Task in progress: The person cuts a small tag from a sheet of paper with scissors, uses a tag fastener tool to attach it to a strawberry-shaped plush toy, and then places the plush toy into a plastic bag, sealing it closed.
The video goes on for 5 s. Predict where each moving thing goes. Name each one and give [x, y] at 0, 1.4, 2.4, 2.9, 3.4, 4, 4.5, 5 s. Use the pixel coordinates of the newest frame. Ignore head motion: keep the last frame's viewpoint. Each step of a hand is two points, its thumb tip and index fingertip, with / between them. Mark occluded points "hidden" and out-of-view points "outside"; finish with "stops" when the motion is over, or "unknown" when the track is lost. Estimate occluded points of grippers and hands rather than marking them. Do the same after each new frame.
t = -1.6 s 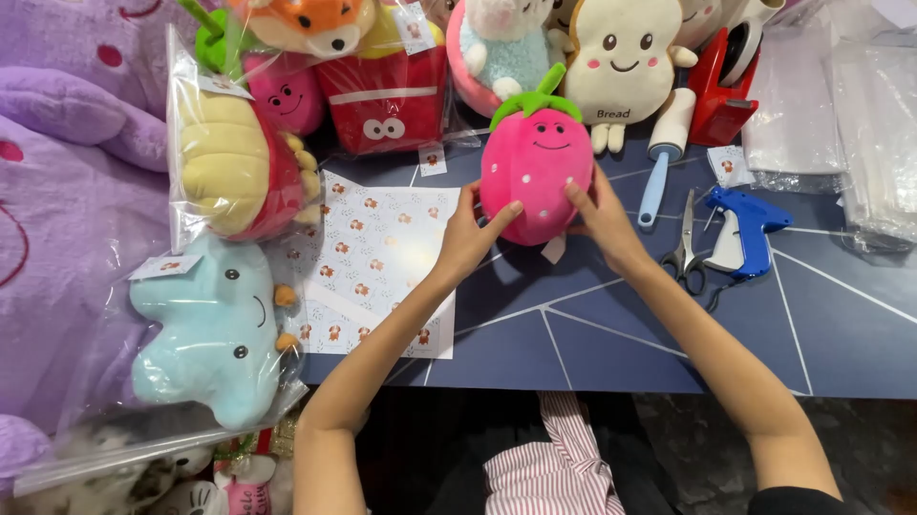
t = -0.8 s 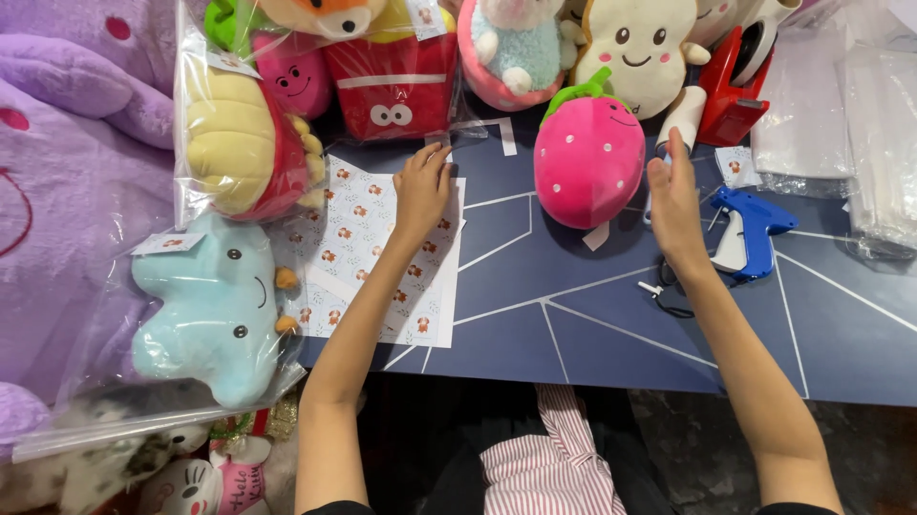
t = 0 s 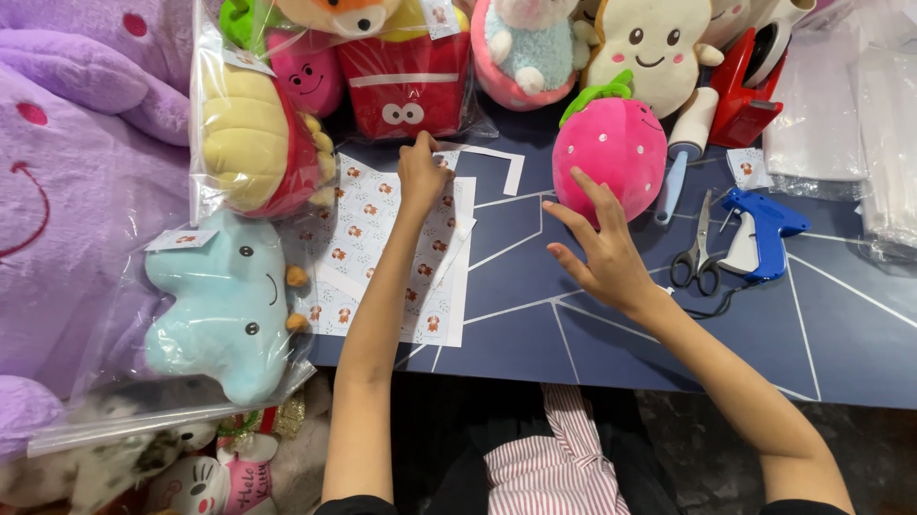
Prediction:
small printed paper tag: [443, 157] [480, 140] [496, 175] [498, 176] [519, 173] [476, 140] [491, 165] [504, 170]
white L-shaped paper strip: [513, 160] [541, 167] [548, 226] [553, 227] [569, 232] [536, 194] [530, 176] [541, 187]
black-handled scissors: [698, 252] [698, 252] [695, 233] [693, 233] [744, 188] [552, 221] [526, 198] [538, 195]
left hand: [450, 173]/[438, 150] [483, 153]/[482, 137] [501, 183]/[498, 153] [510, 191]/[502, 158] [531, 186]/[528, 154] [493, 156]/[481, 113] [508, 181]/[486, 117] [514, 190]/[510, 160]
right hand: [547, 243]/[544, 201] [677, 216]/[684, 181] [691, 268]/[711, 275] [697, 257]/[706, 275] [762, 246]/[747, 267] [562, 293]/[571, 276] [544, 267]/[547, 257] [548, 268]/[540, 255]

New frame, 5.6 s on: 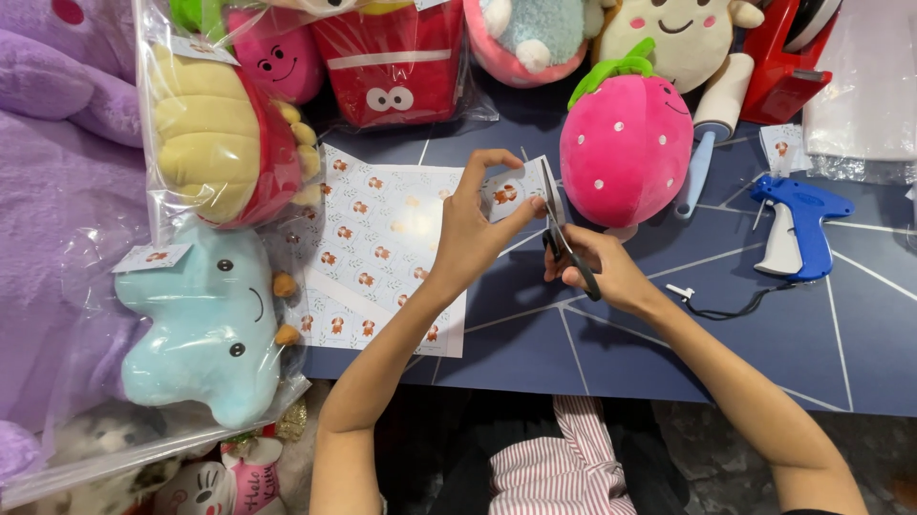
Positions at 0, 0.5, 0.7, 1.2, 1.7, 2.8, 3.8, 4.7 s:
right hand: [559, 277]/[547, 260] [555, 282]/[542, 262] [555, 283]/[541, 261] [560, 284]/[541, 265] [558, 287]/[541, 263] [558, 285]/[551, 276] [551, 277]/[554, 281] [547, 271]/[557, 284]

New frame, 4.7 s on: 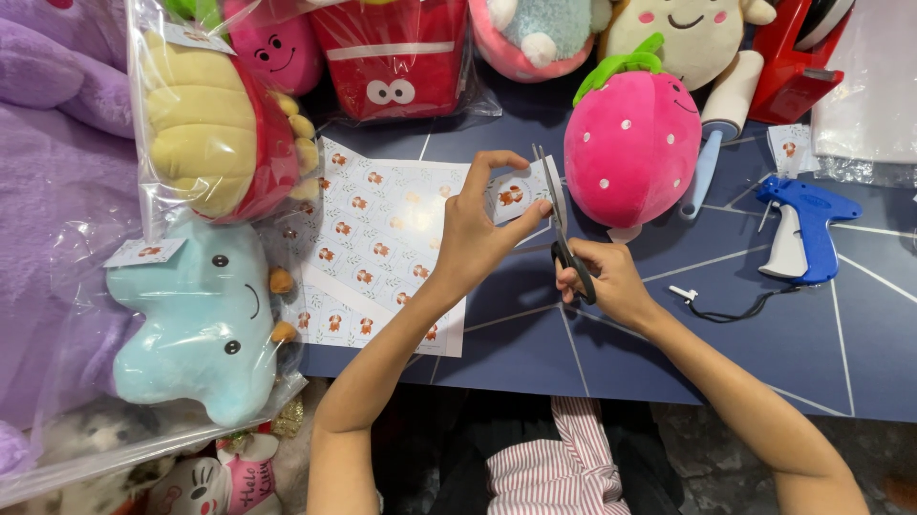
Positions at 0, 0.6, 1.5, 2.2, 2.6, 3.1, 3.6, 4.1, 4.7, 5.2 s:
small printed paper tag: [520, 192] [520, 191] [518, 190] [483, 156] [498, 177] [506, 178] [527, 187] [556, 176] [612, 136] [555, 100]
white L-shaped paper strip: [560, 197] [558, 195] [554, 195] [545, 235] stops
black-handled scissors: [562, 239] [560, 237] [558, 234] [661, 190] [748, 214] [720, 233] stops
blue and white tagging gun: [807, 226] [807, 226] [807, 226] [807, 226] [807, 226] [807, 226] [811, 224] [833, 229] [875, 135] [663, 159]
left hand: [547, 207]/[520, 167] [547, 207]/[519, 165] [547, 205]/[518, 164] [483, 164]/[480, 134] [506, 177]/[502, 149] [514, 174]/[501, 155] [525, 174]/[519, 167] [549, 156]/[539, 154] [611, 113]/[599, 105] [554, 76]/[547, 68]
right hand: [552, 272]/[561, 285] [551, 271]/[564, 289] [551, 263]/[566, 287] [601, 231]/[601, 221] [742, 244]/[742, 266] [744, 241]/[739, 251] [801, 229]/[835, 244] [831, 230]/[863, 227] [815, 156]/[802, 125] [615, 170]/[611, 143]

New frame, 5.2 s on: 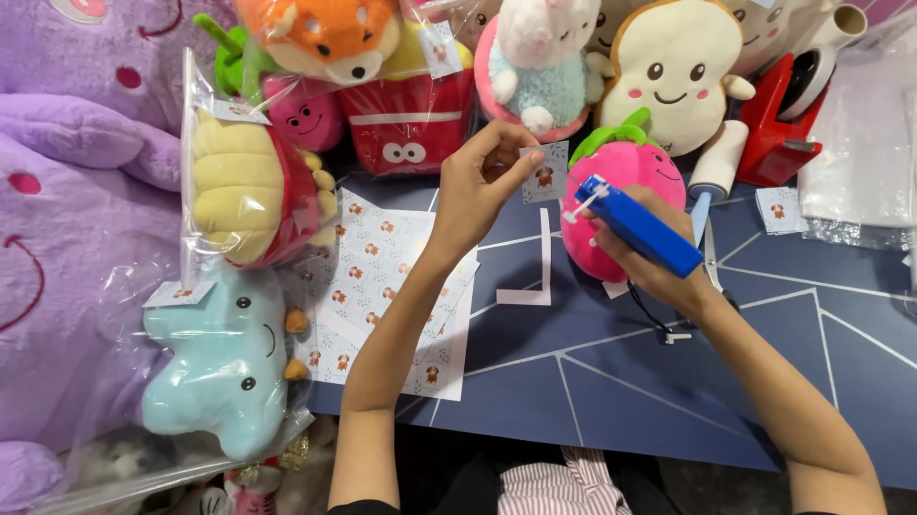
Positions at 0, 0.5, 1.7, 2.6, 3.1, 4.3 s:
small printed paper tag: [543, 173] [556, 181] [557, 181] [567, 179] [573, 173] [738, 117]
blue and white tagging gun: [638, 229] [604, 244] [594, 255] [606, 254] [618, 248] [798, 167]
left hand: [541, 154]/[536, 146] [552, 167]/[549, 157] [553, 171]/[552, 161] [555, 169]/[557, 159] [552, 171]/[565, 167] [559, 163]/[565, 156]
right hand: [599, 233]/[595, 209] [580, 226]/[594, 215] [563, 231]/[576, 223] [571, 233]/[576, 224] [578, 233]/[575, 230] [732, 159]/[739, 161]

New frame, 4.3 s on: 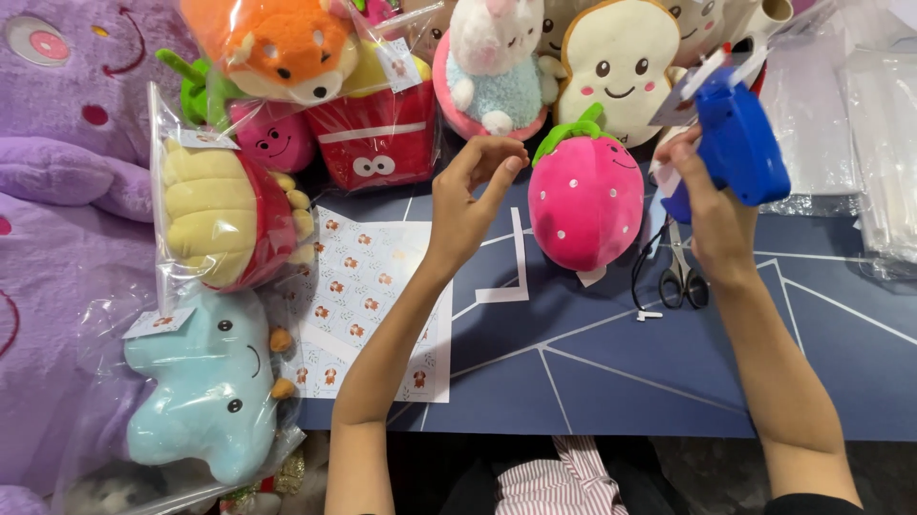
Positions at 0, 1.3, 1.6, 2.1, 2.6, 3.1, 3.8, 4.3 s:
pink strawberry plush toy: [586, 199] [562, 206] [544, 216] [529, 212] [522, 199] stops
small printed paper tag: [676, 103] [641, 163] [623, 185] [625, 183] [625, 172] [577, 164] [562, 164] [562, 165]
blue and white tagging gun: [731, 143] [663, 204] [637, 229] [639, 232] [645, 220] [605, 209] [589, 212] [583, 215]
left hand: [516, 160]/[521, 153] [529, 226]/[520, 161] [528, 178]/[514, 124] [506, 145]/[502, 134] [517, 146]/[515, 131] [533, 152]/[527, 134] [531, 150]/[523, 140] [532, 155]/[523, 142]
right hand: [677, 143]/[683, 144] [609, 206]/[628, 196] [591, 228]/[616, 215] [599, 229]/[606, 227] [615, 208]/[618, 208] [580, 198]/[595, 194] [561, 204]/[574, 199] [560, 206]/[575, 200]

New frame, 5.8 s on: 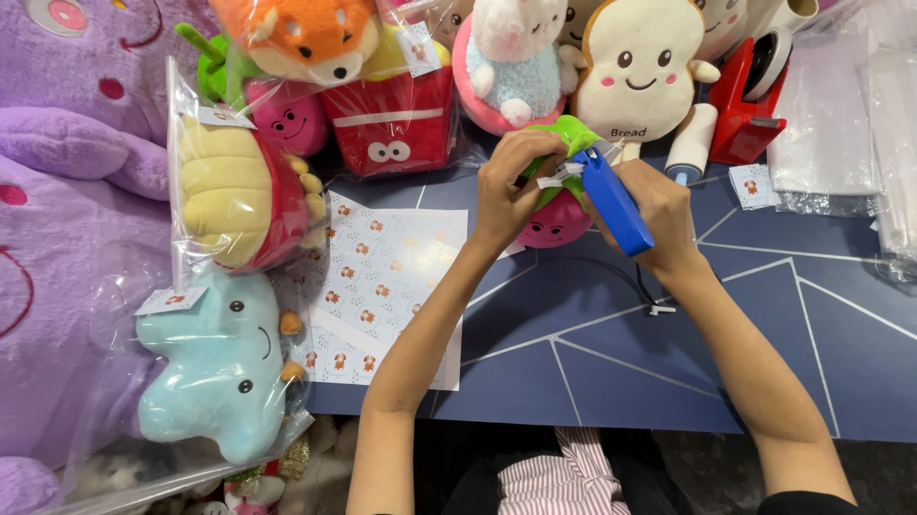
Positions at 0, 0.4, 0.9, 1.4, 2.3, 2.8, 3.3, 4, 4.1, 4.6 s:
pink strawberry plush toy: [553, 190] [552, 191] [555, 188] [550, 190] [534, 184] [541, 185] [542, 183] [549, 192] [549, 191] [548, 172]
small printed paper tag: [598, 152] [599, 153] [603, 154] [598, 154] [517, 153] [525, 164] [525, 159] [544, 167] [541, 166] [554, 121]
blue and white tagging gun: [613, 202] [616, 202] [613, 201] [603, 206] [753, 219] [793, 261] [791, 270] [794, 279] stops
left hand: [563, 156]/[568, 151] [564, 157]/[570, 153] [564, 155]/[567, 150] [558, 151]/[556, 147] [515, 141]/[524, 119] [525, 142]/[532, 124] [528, 135]/[522, 129] [546, 142]/[542, 135] [544, 140]/[542, 133] [509, 130]/[519, 109]
right hand: [583, 191]/[607, 183] [587, 194]/[612, 194] [580, 196]/[614, 196] [573, 205]/[601, 192] [743, 195]/[727, 197] [785, 236]/[819, 234] [786, 246]/[833, 235] [585, 238]/[612, 145] [561, 238]/[592, 130] [572, 204]/[593, 133]

